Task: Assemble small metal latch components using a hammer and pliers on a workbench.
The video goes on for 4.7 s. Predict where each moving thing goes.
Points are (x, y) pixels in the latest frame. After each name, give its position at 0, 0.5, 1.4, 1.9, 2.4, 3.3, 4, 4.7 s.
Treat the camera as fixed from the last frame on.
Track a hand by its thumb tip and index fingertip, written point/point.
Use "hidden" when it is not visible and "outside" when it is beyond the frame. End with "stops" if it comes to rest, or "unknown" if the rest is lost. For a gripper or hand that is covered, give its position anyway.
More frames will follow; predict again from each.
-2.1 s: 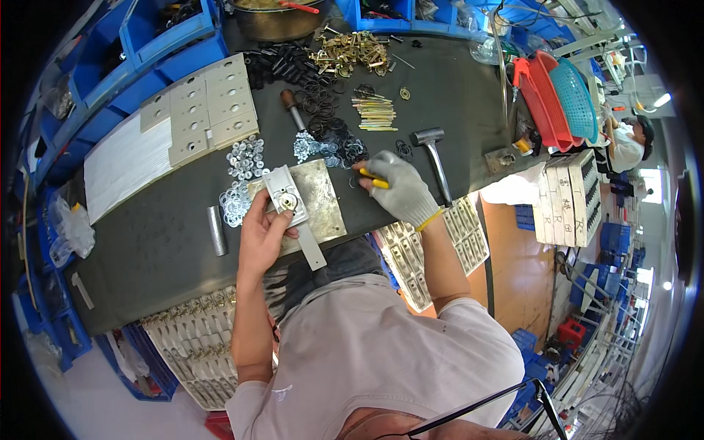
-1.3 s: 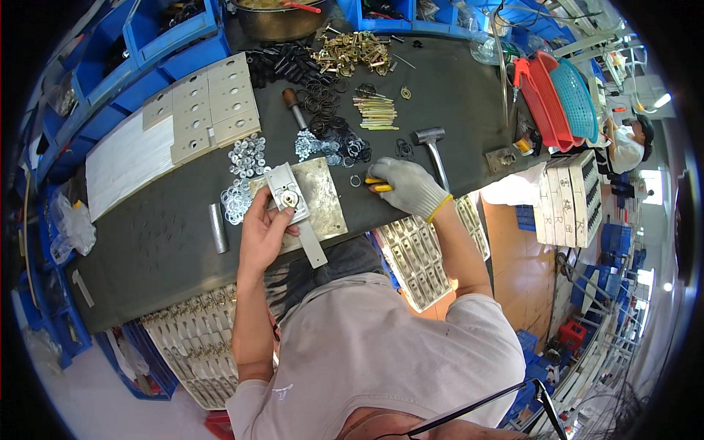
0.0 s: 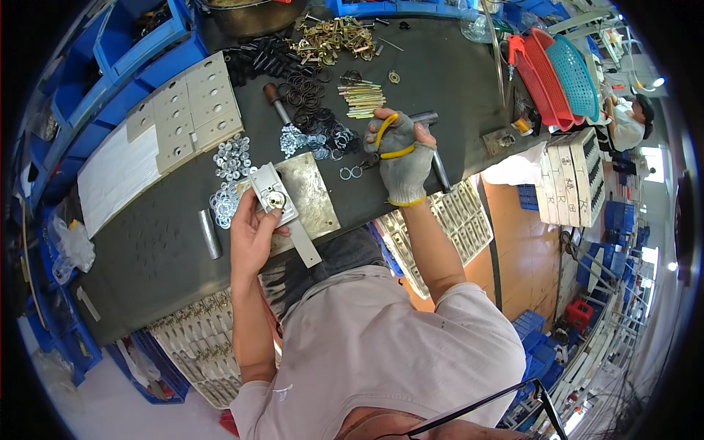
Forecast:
yellow-handled pliers: (385, 148) (360, 164) (368, 152) (261, 169) (266, 185) (243, 173) (310, 221) (298, 257)
assembled metal latch with brass cam: (280, 209) (280, 212) (288, 207) (291, 211) (291, 211) (293, 211) (275, 196) (233, 223)
small snap ring: (356, 172) hidden hidden (268, 204) (267, 202) hidden hidden hidden
left hand: (276, 209)/(270, 184) (277, 211)/(271, 185) (283, 204)/(275, 181) (281, 205)/(277, 182) (282, 206)/(280, 184) (280, 203)/(280, 183) (274, 187)/(266, 162) (214, 232)/(223, 204)
right hand: (426, 122)/(378, 112) (381, 167)/(343, 154) (399, 150)/(369, 136) (289, 177)/(264, 172) (296, 162)/(254, 139) (227, 147)/(241, 188) (289, 217)/(288, 227) (274, 269)/(278, 265)

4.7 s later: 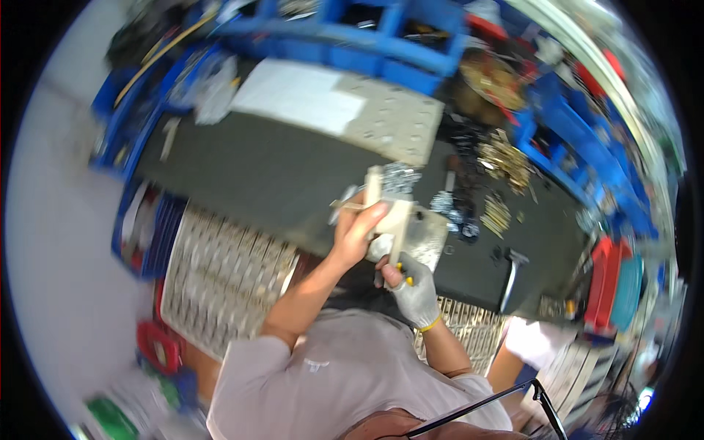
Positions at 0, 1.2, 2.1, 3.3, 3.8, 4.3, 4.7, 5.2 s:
yellow-handled pliers: (403, 274) (400, 250) (483, 161) (451, 246) (451, 211) (429, 253) (436, 197) (431, 187)
assembled metal latch with brass cam: (388, 214) (202, 259) hidden hidden hidden hidden hidden hidden
metal latch handle: hidden hidden (205, 230) (404, 256) stops
black cylindrical bushing: hidden hidden (477, 155) (412, 231) (411, 235) hidden hidden hidden
left hand: (381, 207)/(392, 198) (201, 271)/(197, 265) (206, 230)/(181, 204) (412, 235)/(416, 223) (413, 238)/(419, 227) (410, 246)/(418, 221) (410, 244)/(417, 228) (410, 243)/(414, 227)
right hand: (384, 266)/(379, 268) (399, 227)/(388, 232) (476, 160)/(481, 158) (441, 240)/(448, 230) (449, 216)/(453, 205) (421, 245)/(426, 238) (430, 197)/(432, 187) (430, 190)/(433, 182)

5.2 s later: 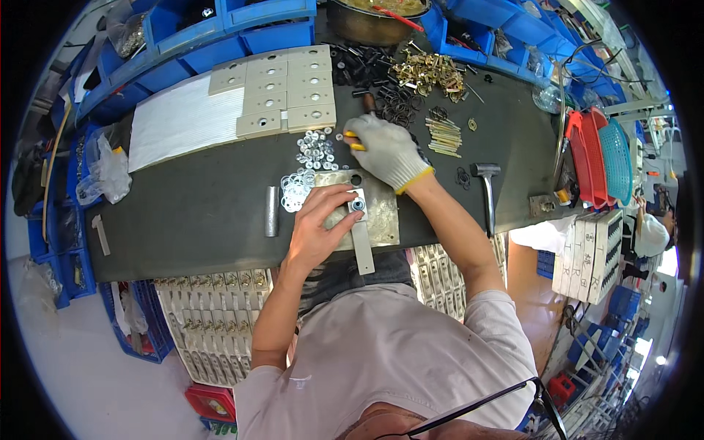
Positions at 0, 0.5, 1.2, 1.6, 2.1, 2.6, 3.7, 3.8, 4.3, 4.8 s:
yellow-handled pliers: (354, 142) (404, 205) (401, 209) (391, 211) (388, 199) (379, 156) (366, 144) (373, 148) (380, 219) (379, 218)
round silver washer: (340, 136) (386, 201) (385, 201) (368, 204) (358, 207) stops
left hand: (358, 216)/(354, 197) (354, 216)/(354, 195) (353, 218)/(353, 196) (357, 225)/(357, 195) (355, 224)/(354, 194) (364, 154)/(365, 149) (335, 178)/(334, 173) (339, 180)/(340, 178) (355, 192)/(350, 190) (354, 195)/(350, 195)
right hand: (355, 146)/(354, 135) (391, 204)/(394, 194) (390, 210)/(391, 194) (372, 213)/(374, 197) (370, 201)/(372, 187) (383, 157)/(380, 145) (373, 147)/(369, 137) (375, 152)/(373, 141) (367, 218)/(373, 209) (360, 219)/(373, 209)

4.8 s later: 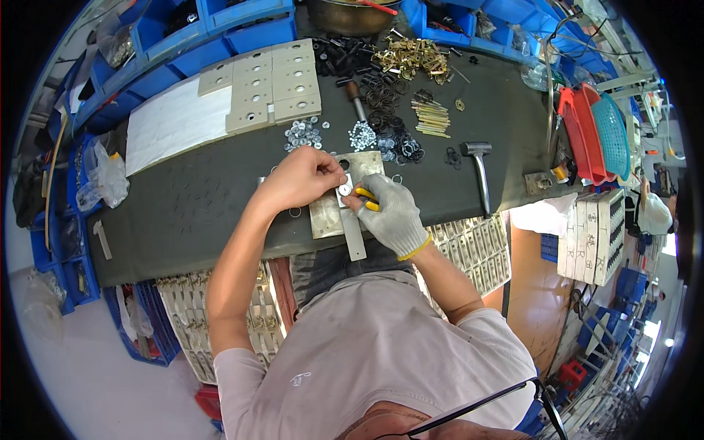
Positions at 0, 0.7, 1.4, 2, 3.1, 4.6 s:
yellow-handled pliers: (368, 199) (403, 187) (460, 120) (450, 93) (463, 183) (388, 219)
rectangular latch housing plate: (216, 77) (216, 77) (206, 87) (248, 197) (298, 195) (335, 191)
dark coiled ring spring: hidden hidden hidden (422, 94) (435, 179) (331, 184)
left hand: (342, 179)/(339, 179) (260, 127)/(258, 114) (208, 100)/(200, 86) (226, 193)/(252, 177) (273, 186)/(297, 173) (315, 188)/(337, 172)
right hand: (350, 201)/(362, 191) (378, 192)/(389, 182) (498, 114)/(471, 93) (475, 84)/(463, 73) (486, 180)/(482, 166) (408, 261)/(397, 220)

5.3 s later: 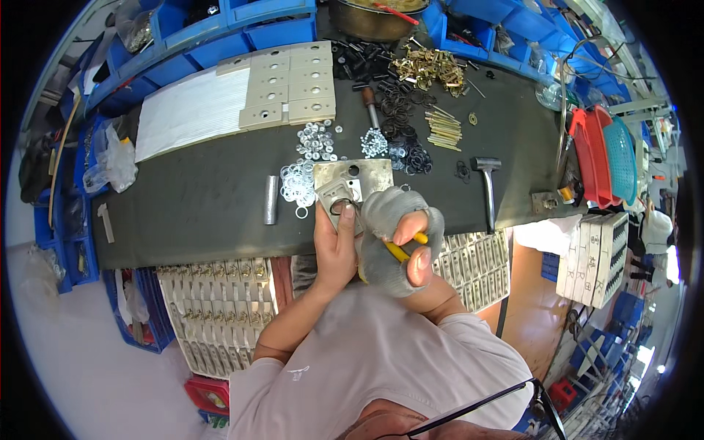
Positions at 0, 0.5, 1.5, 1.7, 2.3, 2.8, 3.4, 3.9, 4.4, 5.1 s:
yellow-handled pliers: (398, 241) (404, 228) (399, 216) (398, 221) (389, 217) (443, 147) (468, 155) (363, 230) (374, 233) (393, 217)
rectangular latch housing plate: (341, 206) (347, 218) (352, 232) (351, 223) (358, 186) (349, 186) stops
dark coiled ring spring: (342, 207) (344, 218) (352, 234) (360, 222) (358, 192) (351, 193) stops
thin brass rod: hidden hidden hidden hidden hidden hidden (455, 146) (321, 219) (333, 220) (359, 216)
left hand: (346, 209)/(342, 186) (359, 219)/(368, 204) (361, 237)/(365, 239) (354, 219)/(355, 217) (347, 166)/(351, 165) (252, 215)/(253, 214) (239, 209)/(236, 200) (293, 208)/(306, 203) (305, 208)/(317, 204) (356, 234)/(358, 228)
right hand: (419, 264)/(395, 240) (417, 235)/(384, 243) (375, 223)/(373, 201) (375, 221)/(377, 214) (366, 208)/(370, 215) (442, 150)/(445, 138) (457, 150)/(458, 142) (340, 230)/(332, 207) (350, 232)/(342, 204) (366, 221)/(365, 211)

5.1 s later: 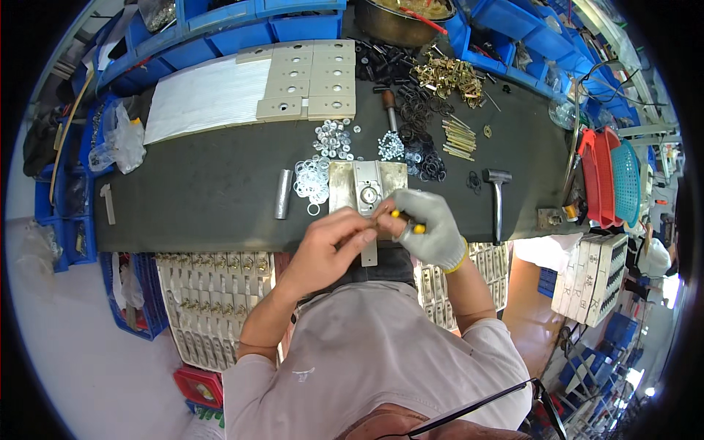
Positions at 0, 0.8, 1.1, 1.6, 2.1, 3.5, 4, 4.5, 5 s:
yellow-handled pliers: (408, 222) (411, 186) (408, 195) (404, 203) (401, 198) (478, 113) (477, 134) (387, 211) (392, 210)
thin brass rod: (374, 218) (387, 179) (381, 187) (377, 196) (374, 193) hidden hidden hidden hidden
brass cam piece: hidden hidden hidden hidden hidden (473, 98) (460, 123) (367, 195) (370, 195)
left hand: (369, 236)/(371, 230) (372, 213)/(352, 162) (371, 214)/(351, 163) (371, 212)/(352, 162) (373, 212)/(353, 164) (361, 211)/(340, 165) (367, 213)/(348, 166) (372, 209)/(353, 162) (372, 211)/(356, 164)
right hand: (381, 223)/(381, 214) (392, 184)/(395, 172) (389, 191)/(391, 183) (388, 201)/(386, 193) (390, 199)/(383, 190) (468, 108)/(470, 104) (463, 129)/(465, 120) (385, 211)/(377, 188) (387, 206)/(377, 192)

